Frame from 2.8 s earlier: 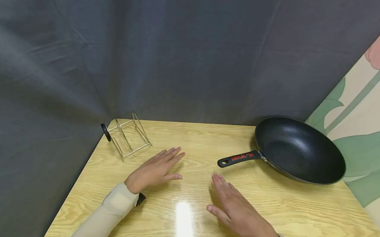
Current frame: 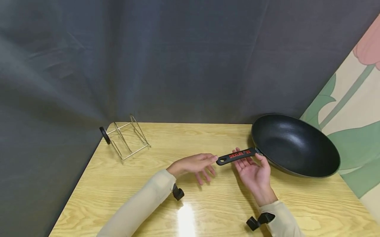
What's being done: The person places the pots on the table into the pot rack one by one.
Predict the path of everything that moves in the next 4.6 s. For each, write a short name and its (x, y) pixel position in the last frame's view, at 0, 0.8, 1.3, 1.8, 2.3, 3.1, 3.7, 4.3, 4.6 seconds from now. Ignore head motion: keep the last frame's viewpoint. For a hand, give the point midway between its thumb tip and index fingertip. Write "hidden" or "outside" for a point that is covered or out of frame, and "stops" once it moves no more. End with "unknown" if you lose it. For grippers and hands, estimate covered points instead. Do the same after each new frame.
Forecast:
black wok with long handle: (294, 145) (294, 145) (294, 145) (294, 145) (294, 145) (294, 145) (294, 145) (303, 142) (307, 137)
left hand: (222, 160) (235, 157) (241, 158) (246, 159) (245, 163) (243, 168) (241, 174) (244, 179) (246, 182)
right hand: (255, 152) (256, 148) (258, 145) (258, 142) (260, 141) (261, 145) (259, 150) (262, 151) (263, 151)

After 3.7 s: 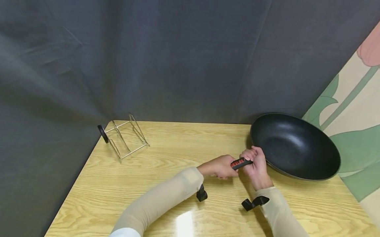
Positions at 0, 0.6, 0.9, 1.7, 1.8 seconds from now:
black wok with long handle: (294, 147) (304, 144) (308, 139) (313, 133) (313, 133)
left hand: (240, 175) (243, 181) (245, 184) (244, 186) (243, 188)

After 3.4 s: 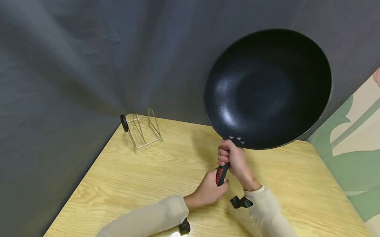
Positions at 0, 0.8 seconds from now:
black wok with long handle: (267, 91) (218, 85)
left hand: (232, 182) (221, 180)
right hand: (228, 147) (207, 146)

